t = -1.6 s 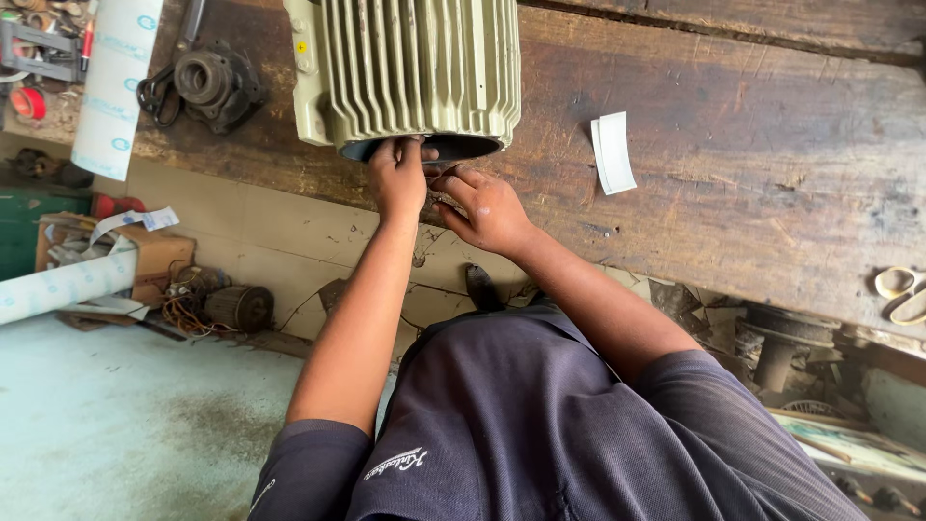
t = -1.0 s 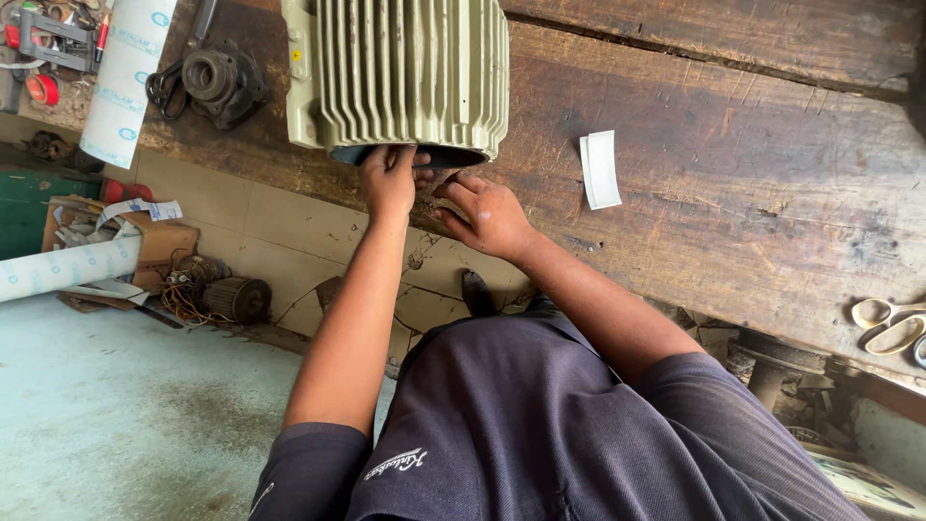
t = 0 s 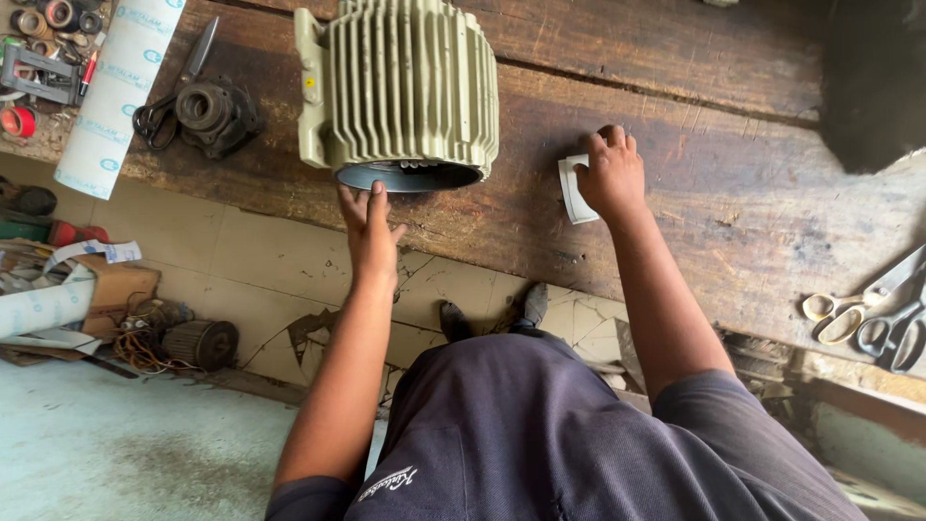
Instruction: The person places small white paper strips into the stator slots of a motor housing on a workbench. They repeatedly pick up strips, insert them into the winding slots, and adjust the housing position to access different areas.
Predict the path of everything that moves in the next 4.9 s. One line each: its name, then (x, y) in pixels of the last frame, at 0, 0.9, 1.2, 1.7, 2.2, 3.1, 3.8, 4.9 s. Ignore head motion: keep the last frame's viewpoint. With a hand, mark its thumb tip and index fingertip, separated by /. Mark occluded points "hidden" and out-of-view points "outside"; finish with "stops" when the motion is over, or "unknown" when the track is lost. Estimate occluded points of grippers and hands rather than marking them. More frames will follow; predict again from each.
green finned motor housing: (405, 90) (401, 89) (402, 90) (387, 85) (363, 111) (379, 99) stops
white paper strip: (580, 188) (567, 172) (523, 94) (479, 190) (374, 263) (435, 230) (484, 300) (494, 261)
white paper strip: (566, 194) (550, 188) (560, 175) stops
left hand: (376, 187)/(338, 179) (367, 186)/(330, 167) (374, 173)/(335, 161) (300, 105)/(290, 67) (322, 141)/(264, 65) (388, 262)/(361, 242) (471, 293)/(475, 287) (479, 261)/(474, 252)
right hand: (579, 167)/(586, 137) (592, 156)/(597, 147) (534, 71)/(536, 85) (488, 152)/(470, 108) (395, 238)/(401, 229) (458, 214)/(451, 202) (495, 319)/(480, 291) (497, 278)/(487, 246)

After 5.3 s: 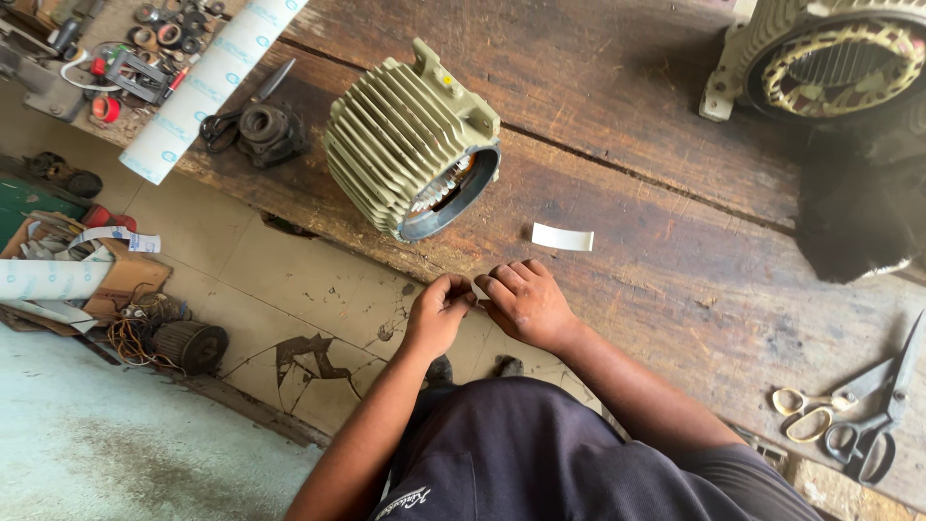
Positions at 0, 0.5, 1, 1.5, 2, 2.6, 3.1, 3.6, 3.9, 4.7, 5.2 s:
white paper strip: (480, 294) (470, 285) (455, 286) (456, 280) (438, 277) (425, 278) (426, 281) (429, 275) (436, 281) (490, 286) (503, 279)
left hand: (472, 296)/(469, 291) (459, 288)/(458, 281) (442, 288)/(441, 286) (443, 277)/(441, 272) (427, 272)/(427, 266) (416, 270)/(419, 262) (416, 271)/(421, 264) (416, 276)/(421, 266) (428, 281)/(429, 273) (472, 278)/(474, 272) (484, 271)/(484, 263)
right hand: (487, 305)/(477, 281) (476, 299)/(467, 271) (457, 303)/(448, 273) (452, 297)/(448, 264) (430, 295)/(428, 260) (412, 291)/(419, 259) (410, 289)/(419, 265) (422, 287)/(427, 260) (432, 295)/(432, 266) (487, 300)/(487, 270) (495, 296)/(499, 262)

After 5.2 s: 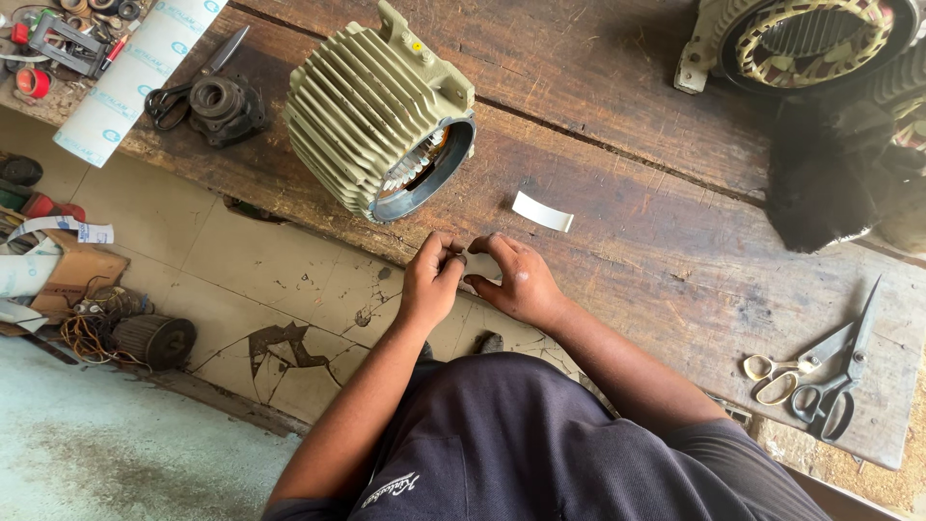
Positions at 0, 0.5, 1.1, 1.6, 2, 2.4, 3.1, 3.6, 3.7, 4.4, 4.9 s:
white paper strip: (480, 265) (480, 262) (487, 261) (487, 259) (477, 249) (495, 249) (501, 258) (485, 274) (487, 273) (486, 283) (480, 285)
white paper strip: (543, 213) (543, 213) (543, 213) (543, 213) (543, 213) (543, 213) (543, 213) (577, 242) (579, 235) (587, 241) (587, 241)
left hand: (461, 256)/(461, 249) (460, 257)/(459, 254) (467, 252)/(465, 247) (464, 255)/(464, 246) (439, 251)/(438, 245) (464, 270)/(456, 252) (476, 262)/(477, 256) (456, 263)/(457, 259) (458, 262)/(459, 257) (470, 279)/(470, 274) (462, 279)/(463, 273)
right hand: (472, 282)/(475, 247) (474, 282)/(478, 245) (479, 279)/(481, 245) (481, 275)/(484, 243) (514, 250)/(513, 240) (507, 233)/(506, 227) (487, 263)/(501, 242) (570, 265)/(580, 242) (572, 260)/(582, 238) (491, 298)/(485, 263) (479, 303)/(478, 267)

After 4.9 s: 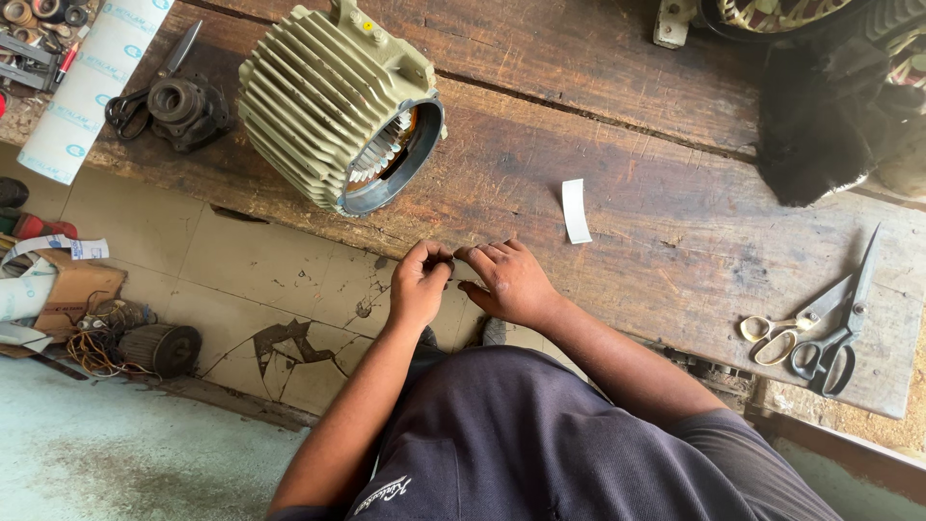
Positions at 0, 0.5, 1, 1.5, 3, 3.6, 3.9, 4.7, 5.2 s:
white paper strip: (466, 271) (467, 272) (441, 274) (400, 270) (397, 272) (418, 266) (442, 251) (466, 242) (456, 241)
left hand: (448, 266)/(449, 259) (451, 267)/(451, 260) (433, 270)/(432, 266) (395, 268)/(396, 263) (397, 263)/(398, 257) (405, 253)/(409, 247) (422, 260)/(426, 240) (448, 254)/(444, 234) (449, 243)/(450, 237)
right hand: (465, 289)/(460, 253) (465, 290)/(461, 256) (441, 291)/(434, 260) (395, 289)/(390, 256) (379, 288)/(390, 257) (396, 277)/(407, 251) (431, 264)/(439, 240) (455, 257)/(455, 231) (463, 254)/(454, 237)

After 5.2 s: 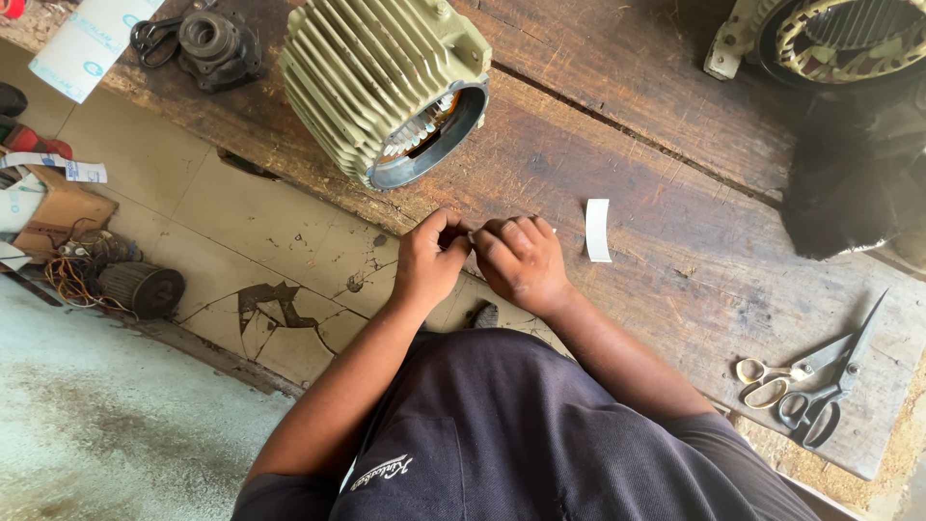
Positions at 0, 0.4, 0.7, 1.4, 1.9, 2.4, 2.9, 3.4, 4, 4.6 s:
white paper strip: (475, 236) (487, 241) (487, 241) (495, 237) (482, 234) (580, 237) (510, 192) (451, 135) (441, 112) (442, 110)
white paper strip: (596, 230) (596, 230) (596, 230) (596, 230) (596, 230) (596, 230) (524, 242) (480, 239) (459, 244) (452, 245)
left hand: (465, 237)/(467, 231) (466, 233)/(468, 227) (467, 231)/(469, 222) (469, 245)/(473, 227) (460, 235)/(460, 221) (521, 279)/(519, 267) (515, 294)/(522, 269) (454, 288)/(460, 252) (428, 290)/(445, 248) (414, 295)/(438, 250)
right hand: (480, 250)/(476, 231) (483, 257)/(481, 225) (478, 257)/(478, 225) (480, 247)/(487, 226) (470, 238)/(472, 224) (575, 243)/(580, 232) (508, 198)/(515, 186) (443, 136)/(443, 122) (436, 130)/(436, 120) (432, 130)/(436, 123)

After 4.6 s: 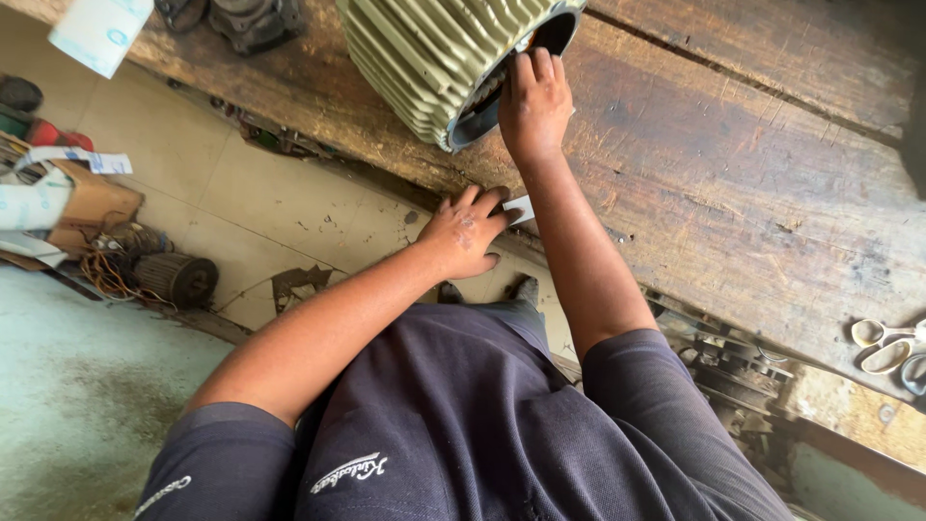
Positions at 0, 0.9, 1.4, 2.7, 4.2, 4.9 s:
white paper strip: (522, 46) (514, 72) hidden hidden (524, 74) (528, 70)
white paper strip: (521, 208) (513, 188) (511, 161) (509, 162) (508, 182) (509, 228)
left hand: (491, 264)/(515, 212) (499, 265)/(518, 211) (499, 264)/(517, 208) (505, 261)/(521, 208) (517, 260)/(523, 206) (530, 261)/(529, 206)
right hand: (510, 72)/(515, 63) (515, 87)/(517, 62) (516, 88)/(513, 66) (517, 79)/(523, 63) (528, 82)/(532, 66) (519, 64)/(526, 60)

